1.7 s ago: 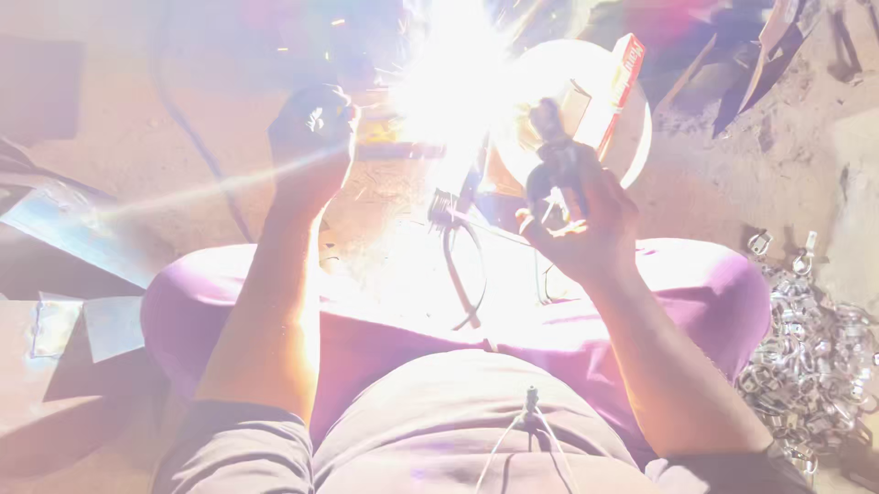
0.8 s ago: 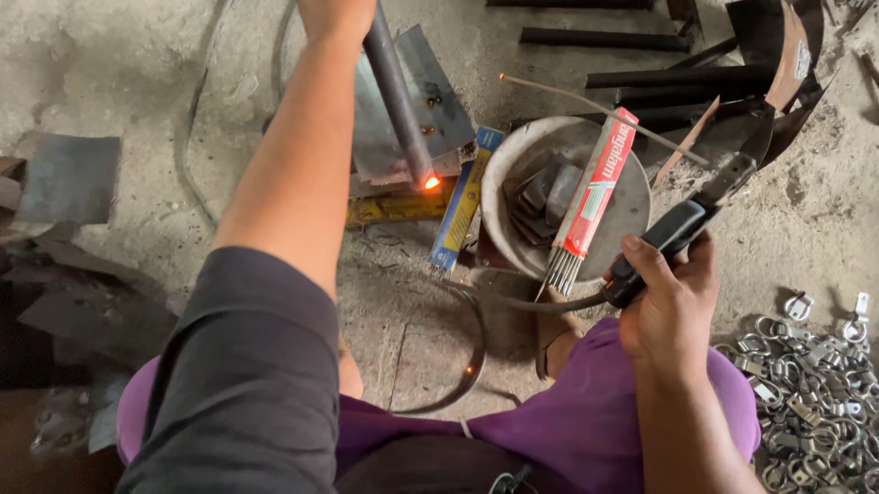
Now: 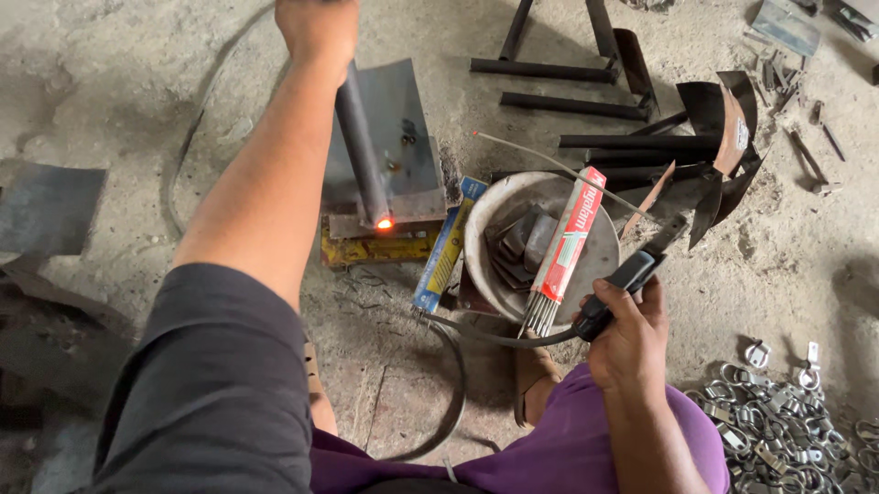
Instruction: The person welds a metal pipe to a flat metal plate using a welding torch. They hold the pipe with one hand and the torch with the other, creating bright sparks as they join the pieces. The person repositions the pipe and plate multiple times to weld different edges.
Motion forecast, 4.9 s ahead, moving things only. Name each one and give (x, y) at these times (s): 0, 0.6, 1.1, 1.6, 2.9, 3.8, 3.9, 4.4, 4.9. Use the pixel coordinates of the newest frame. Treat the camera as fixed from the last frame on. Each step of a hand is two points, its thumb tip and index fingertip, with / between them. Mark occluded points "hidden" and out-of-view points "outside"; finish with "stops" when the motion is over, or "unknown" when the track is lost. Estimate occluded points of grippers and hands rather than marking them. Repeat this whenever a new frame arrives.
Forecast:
welding electrode holder with rod: (629, 274) (615, 269) (514, 270) (508, 265) (482, 265) (491, 265) stops
steel pipe with dark metal blade plate: (389, 168) (390, 210) (375, 241) (401, 257) (396, 259) stops
right hand: (604, 284)/(631, 261) (582, 282)/(621, 249) (480, 311)/(531, 247) (474, 299)/(517, 245) (458, 293)/(491, 246) (465, 298)/(499, 247) stops

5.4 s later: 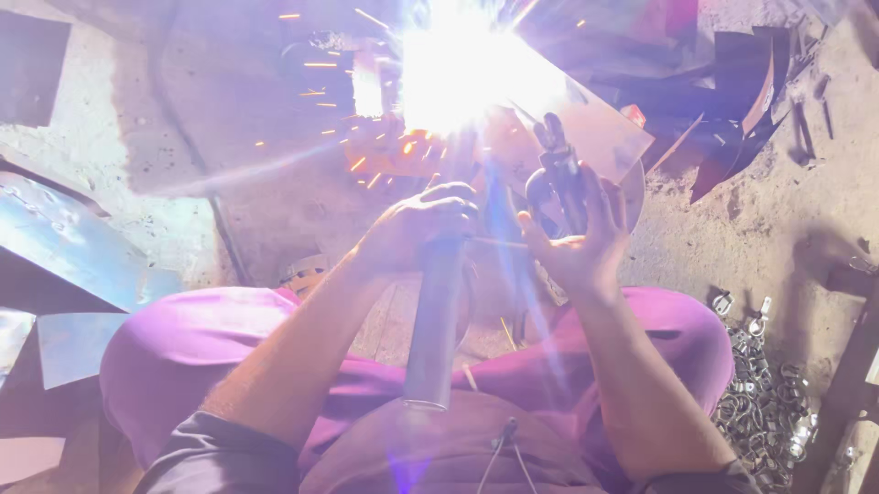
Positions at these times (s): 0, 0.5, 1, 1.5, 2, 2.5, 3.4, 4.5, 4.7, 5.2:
left hand: (463, 250)/(470, 236) (461, 252)/(469, 233) (464, 255)/(470, 233) (457, 254)/(469, 232) (454, 248)/(467, 233) (450, 247)/(460, 226) (450, 248)/(454, 222) (440, 246)/(448, 220) stops

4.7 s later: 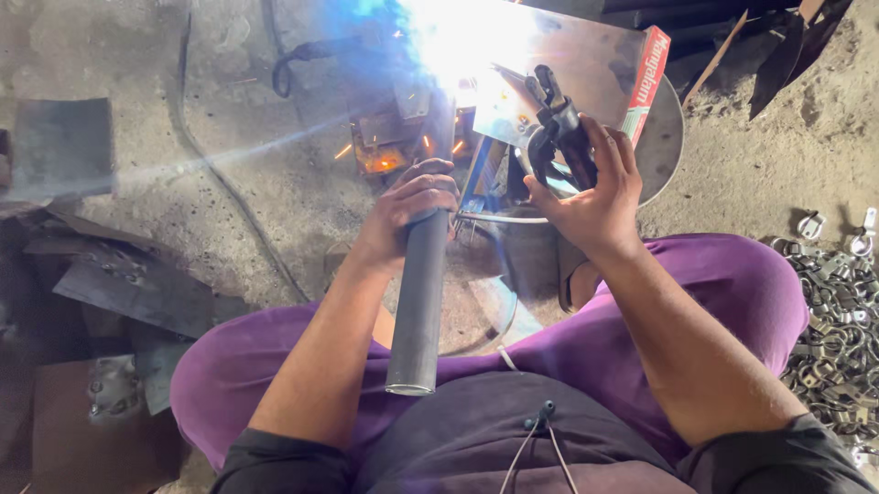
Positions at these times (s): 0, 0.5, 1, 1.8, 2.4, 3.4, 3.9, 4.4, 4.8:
welding electrode holder with rod: (564, 132) (564, 131) (569, 127) (567, 126) (575, 124) (587, 128) (586, 140) (577, 140) (576, 140)
steel pipe with dark metal blade plate: (438, 140) (440, 140) (441, 141) (440, 141) (439, 140) (438, 143) (464, 154) stops
left hand: (452, 233)/(453, 206) (454, 229)/(452, 209) (453, 231)/(454, 207) (450, 232)/(451, 207) (451, 229)/(452, 207) (454, 235)/(453, 209) (473, 245)/(487, 225) (481, 251)/(498, 233) (486, 245)/(499, 230)
right hand: (533, 178)/(582, 115) (532, 178)/(583, 116) (533, 178)/(583, 112) (533, 175)/(583, 113) (537, 176)/(588, 113) (551, 184)/(602, 123) (547, 182)/(600, 117) (543, 184)/(589, 120) (545, 182)/(591, 121)

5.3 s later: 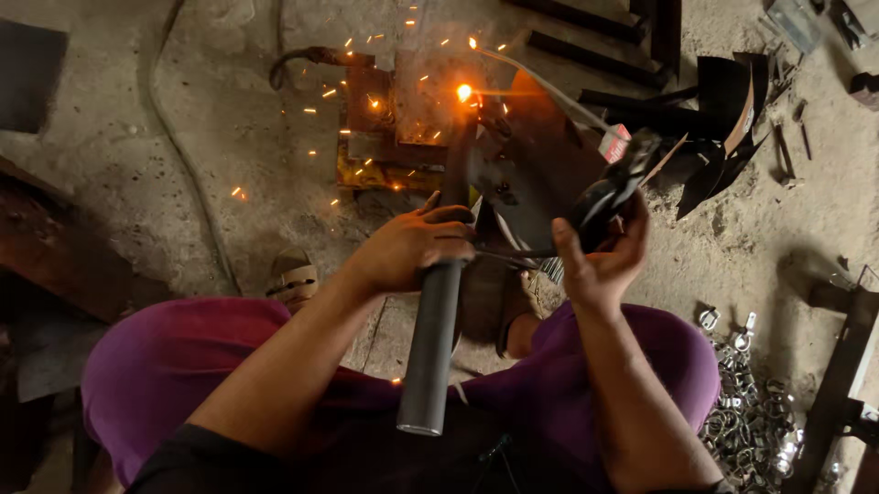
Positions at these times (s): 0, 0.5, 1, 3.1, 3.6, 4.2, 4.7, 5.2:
welding electrode holder with rod: (613, 192) (682, 233) (726, 288) hidden hidden (596, 224) (605, 197) (653, 186)
steel pipe with dark metal blade plate: (459, 187) (388, 138) (405, 28) hidden hidden (648, 79) stops
steel pipe with rusty blue-grey blade plate: hidden hidden hidden outside outside outside (50, 18) outside
left hand: (450, 274)/(471, 257) (445, 176)/(436, 167) (541, 45)/outside outside outside outside outside (409, 85)/(405, 63)
right hand: (561, 224)/(625, 185) (669, 229)/(671, 221) (738, 274)/(727, 279) unknown

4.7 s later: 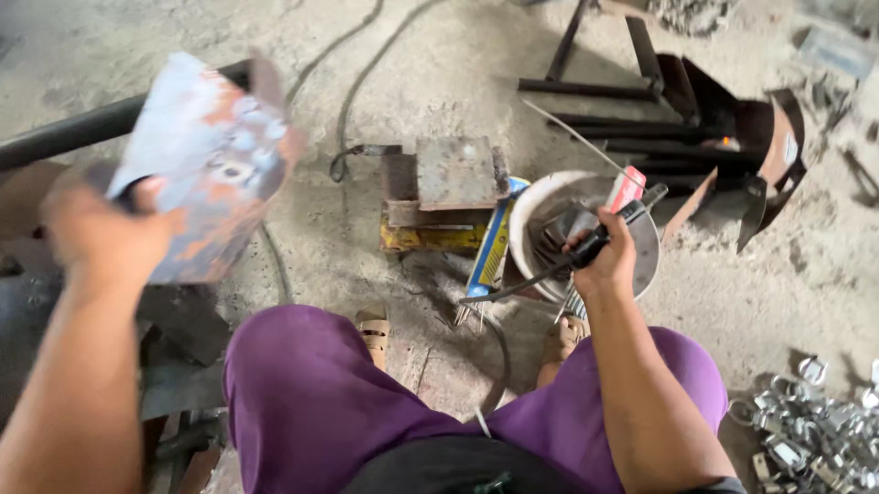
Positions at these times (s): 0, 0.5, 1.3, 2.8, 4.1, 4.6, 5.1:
welding electrode holder with rod: (608, 231) (646, 213) (619, 226) (525, 233) stops
steel pipe with rusty blue-grey blade plate: (192, 151) (422, 102) (419, 133) (427, 140) (429, 148) (428, 151) (429, 155)
left hand: (162, 189)/(131, 177) (423, 162)/(420, 147) (455, 197)/(459, 177) (437, 146)/(411, 119) (444, 151)/(416, 123) (443, 154)/(417, 125) (442, 158)/(421, 133)
right hand: (607, 208)/(599, 211) (628, 208)/(626, 211) (596, 223)/(603, 228) (481, 247)/(521, 238) (478, 254)/(517, 241) stops

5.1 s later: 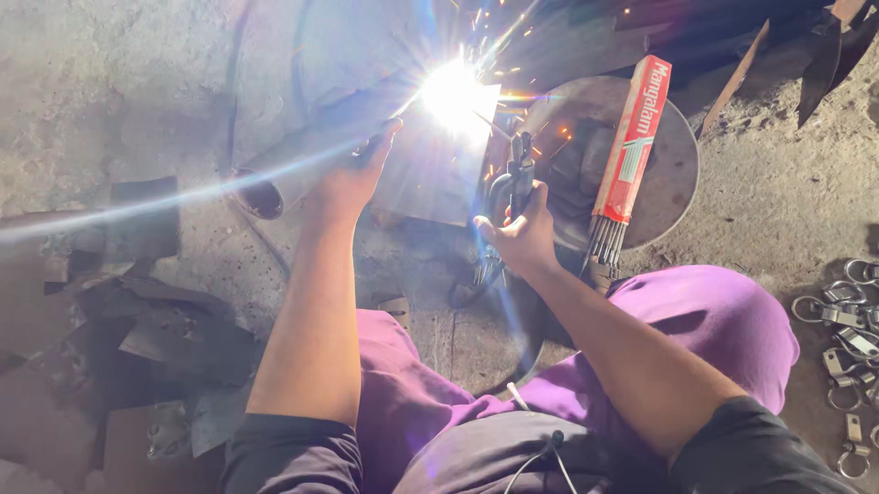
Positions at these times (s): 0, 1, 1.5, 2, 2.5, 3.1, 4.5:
steel pipe with rusty blue-grey blade plate: (380, 130) (381, 132) (381, 132) (379, 130) (381, 123) (380, 127) (432, 121)
left hand: (397, 129)/(362, 106) (393, 128)/(400, 93) (398, 130)/(371, 106) (395, 131)/(363, 102) (397, 129)/(358, 94) (402, 132)/(355, 95) (442, 124)/(422, 82)
right hand: (477, 221)/(518, 191) (477, 223)/(518, 190) (476, 223)/(515, 190) (475, 224)/(513, 188) (477, 218)/(520, 175) (479, 219)/(522, 177) (485, 213)/(531, 171)

